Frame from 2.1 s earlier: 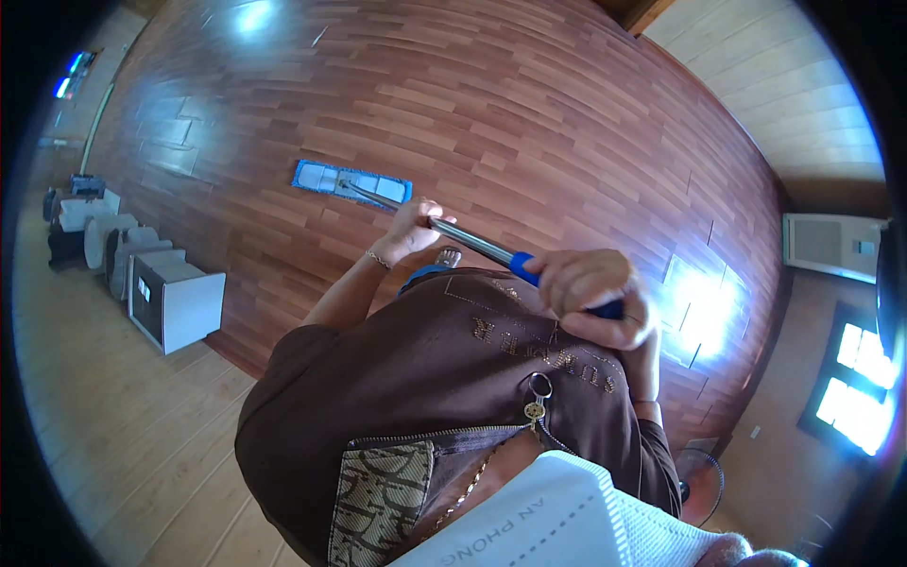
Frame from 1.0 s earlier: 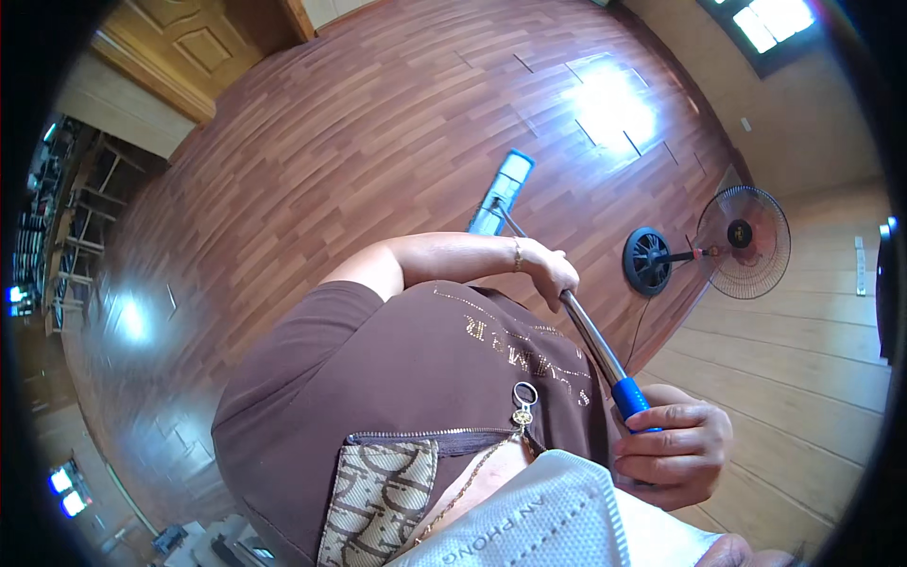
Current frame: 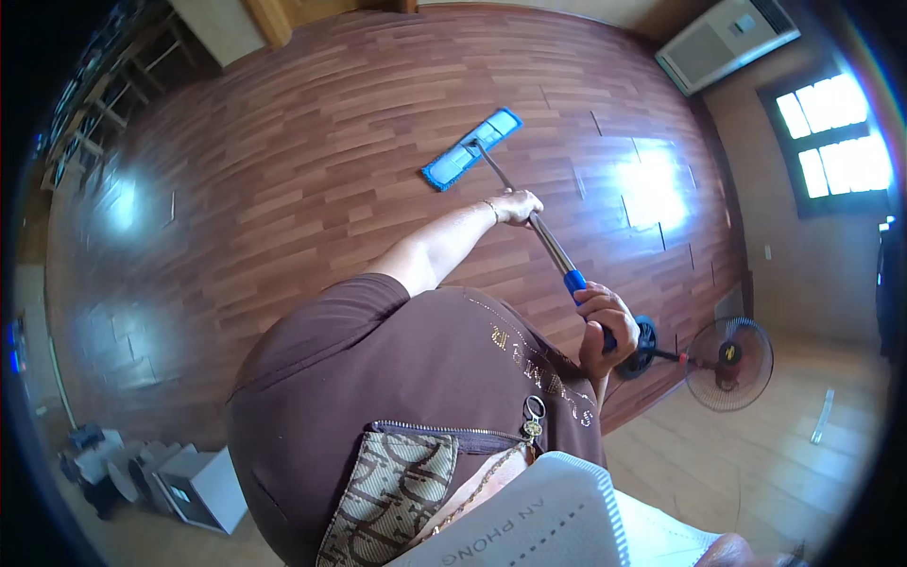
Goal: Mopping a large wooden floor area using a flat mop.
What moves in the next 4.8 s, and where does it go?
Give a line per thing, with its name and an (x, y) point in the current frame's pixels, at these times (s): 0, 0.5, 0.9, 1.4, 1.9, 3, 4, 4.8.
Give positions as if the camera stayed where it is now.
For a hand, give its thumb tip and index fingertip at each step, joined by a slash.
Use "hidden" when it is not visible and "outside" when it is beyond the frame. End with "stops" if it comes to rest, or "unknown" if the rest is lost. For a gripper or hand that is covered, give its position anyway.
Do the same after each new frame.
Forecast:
blue flat mop with steel handle: (536, 221) (407, 202) (334, 252) (338, 289) (445, 231) (551, 279) (412, 151) (311, 254)
left hand: (530, 231)/(529, 218) (420, 203)/(408, 196) (344, 238)/(332, 247) (347, 269)/(340, 284) (454, 228)/(440, 229) (542, 291)/(542, 286) (419, 142)/(416, 152) (324, 240)/(315, 258)
right hand: (588, 320)/(590, 314) (492, 270)/(491, 266) (431, 280)/(426, 274) (442, 288)/(441, 287) (572, 317)/(575, 307) (552, 396)/(568, 393) (456, 207)/(461, 195) (389, 238)/(370, 231)

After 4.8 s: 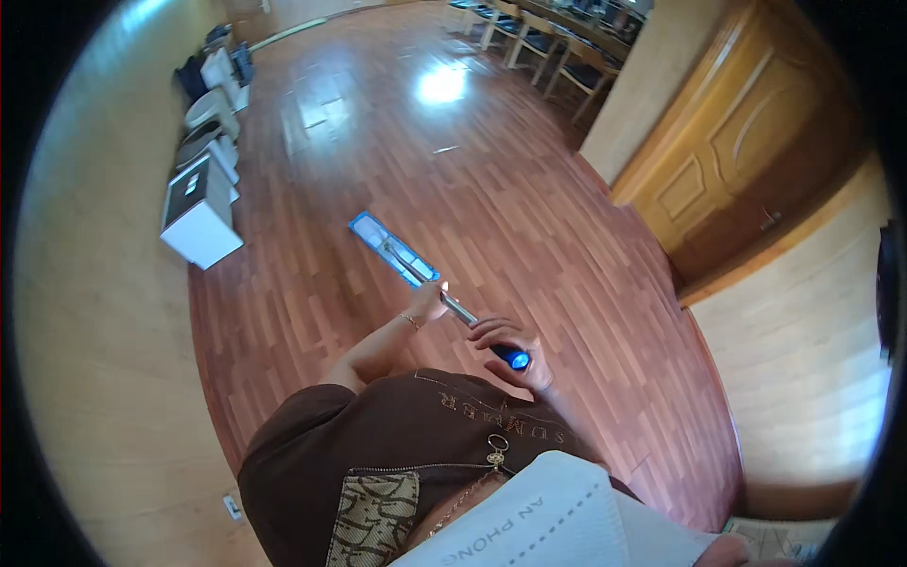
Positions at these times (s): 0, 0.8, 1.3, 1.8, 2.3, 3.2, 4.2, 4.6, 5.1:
blue flat mop with steel handle: (444, 296) (363, 362) (374, 344) (497, 309) (576, 384) (559, 419) (570, 247) (519, 221) (429, 235)
left hand: (457, 303)/(440, 299) (316, 475)/(298, 396) (372, 490)/(350, 473) (430, 372)/(431, 354) (511, 377)/(512, 368) (557, 345)/(564, 340) (568, 258)/(554, 246) (545, 261)/(532, 252) (483, 260)/(472, 269)
right hand: (481, 366)/(482, 347) (360, 384)/(363, 371) (365, 350)/(372, 349) (486, 295)/(487, 303) (560, 381)/(566, 384) (542, 429)/(543, 438) (543, 266)/(560, 252) (499, 242)/(500, 230) (410, 262)/(407, 251)

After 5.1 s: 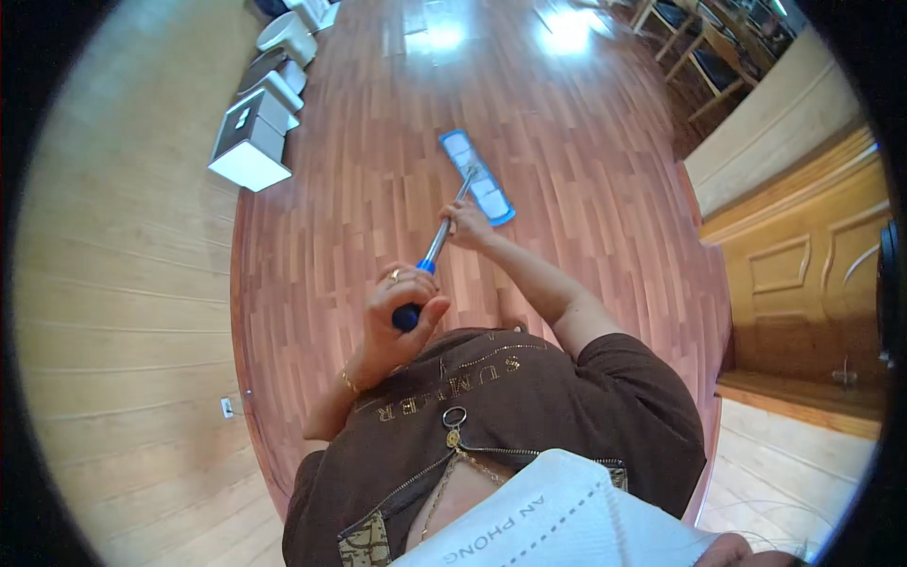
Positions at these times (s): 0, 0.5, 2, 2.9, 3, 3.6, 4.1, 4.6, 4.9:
blue flat mop with steel handle: (446, 224) (387, 302) (590, 359) (505, 340) (479, 317) (425, 299) (497, 392) (511, 476) (476, 469)
left hand: (446, 300)/(430, 307) (355, 432)/(330, 425) (515, 333)/(522, 324) (356, 308)/(368, 294) (303, 310)/(316, 297) (241, 391)/(256, 343) (316, 403)/(354, 382) (443, 448)/(450, 447) (412, 424)/(415, 424)
right hand: (443, 232)/(443, 220) (392, 305)/(393, 299) (582, 352)/(586, 360) (498, 324)/(505, 331) (473, 308)/(483, 310) (420, 284)/(422, 276) (501, 360)/(506, 354) (523, 449)/(526, 450) (489, 441)/(493, 440)

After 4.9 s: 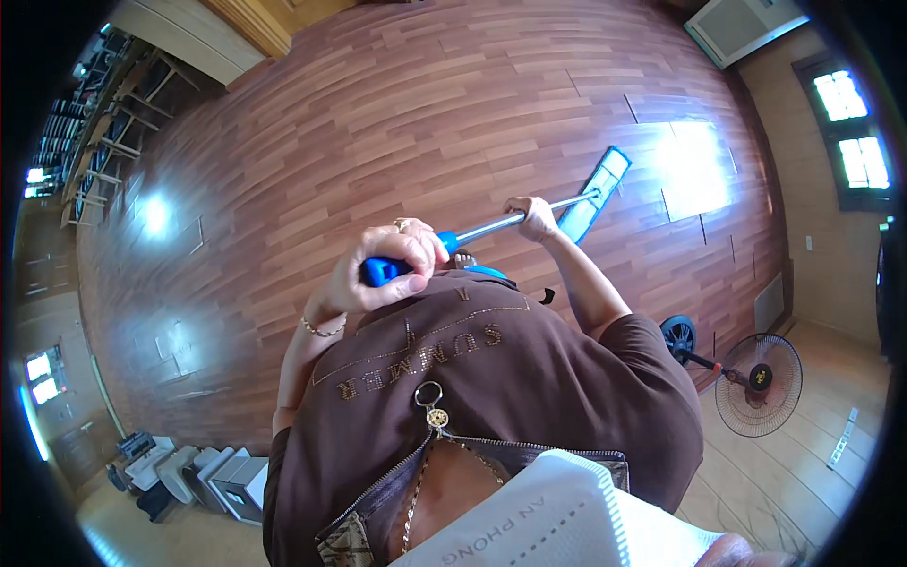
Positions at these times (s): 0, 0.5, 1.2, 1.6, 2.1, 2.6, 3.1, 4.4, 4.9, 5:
blue flat mop with steel handle: (520, 217) (437, 222) (550, 242) (547, 240) (446, 222) (337, 243) (317, 312) (577, 331) (612, 384) (616, 399)
left hand: (426, 286)/(423, 282) (379, 380)/(354, 364) (575, 250)/(557, 229) (571, 244)/(566, 234) (483, 215)/(469, 211) (356, 221)/(348, 229) (337, 289)/(334, 289) (564, 289)/(568, 286) (595, 364)/(597, 356) (601, 380)/(603, 371)
right hand: (509, 218)/(508, 214) (429, 229)/(420, 194) (682, 446)/(693, 371) (704, 465)/(710, 380) (660, 361)/(638, 281) (393, 270)/(391, 260) (385, 349)/(365, 362) (600, 536)/(589, 501) outside/(608, 549) outside/(622, 566)

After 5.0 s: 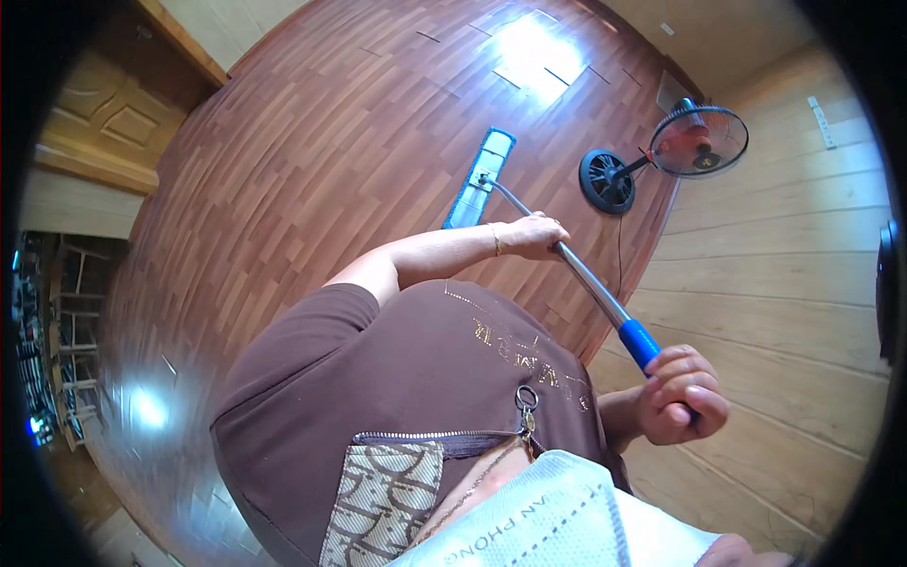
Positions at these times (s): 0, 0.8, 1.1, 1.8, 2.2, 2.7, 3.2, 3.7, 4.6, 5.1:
blue flat mop with steel handle: (560, 247) (465, 265) (356, 308) (332, 419) (365, 453) (410, 476) (394, 460) (334, 435) (297, 454) (316, 557)
left hand: (559, 260)/(553, 251) (480, 245)/(474, 244) (373, 270)/(368, 283) (327, 375)/(337, 389) (359, 409)/(372, 419) (400, 441)/(412, 446) (388, 424)/(398, 429) (330, 371)/(341, 385) (295, 431)/(289, 437) outside
right hand: (670, 429)/(693, 392) (733, 318)/(721, 287) (500, 303)/(487, 299) (396, 396)/(391, 408) (381, 410)/(368, 428) (409, 441)/(411, 452) (382, 419)/(385, 438) (447, 483)/(379, 472) outside (737, 489)/(695, 476)

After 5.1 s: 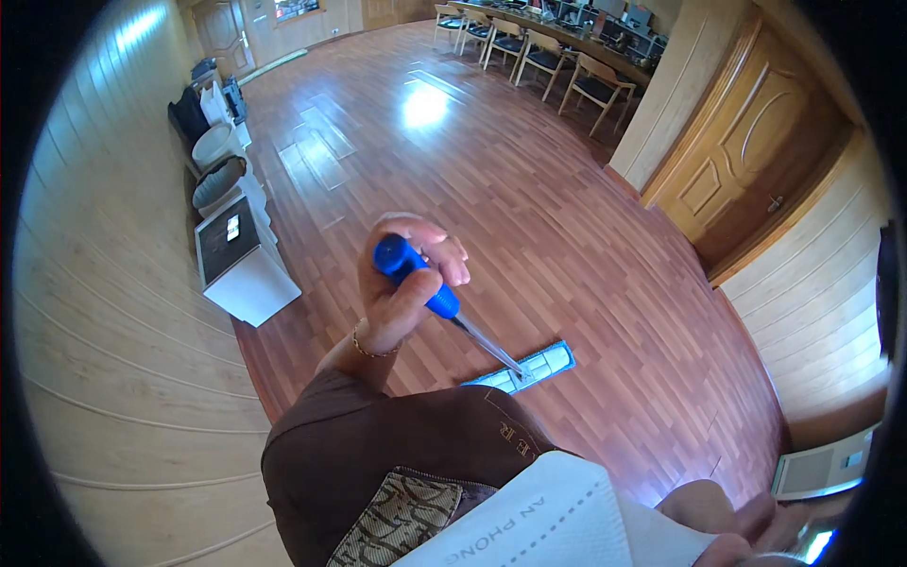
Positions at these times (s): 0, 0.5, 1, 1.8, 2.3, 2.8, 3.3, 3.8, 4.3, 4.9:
blue flat mop with steel handle: (462, 322) (469, 349) (474, 352) (566, 414) (554, 503) (510, 526) (499, 478) (428, 383) (331, 345) (451, 343)
left hand: (435, 278)/(431, 232) (448, 327)/(444, 295) (265, 319)/(303, 270) (476, 300)/(510, 290) (553, 404)/(579, 402) (476, 435)/(516, 437) (354, 438)/(397, 424) (223, 459)/(253, 418) (171, 430)/(168, 400) (292, 398)/(315, 356)

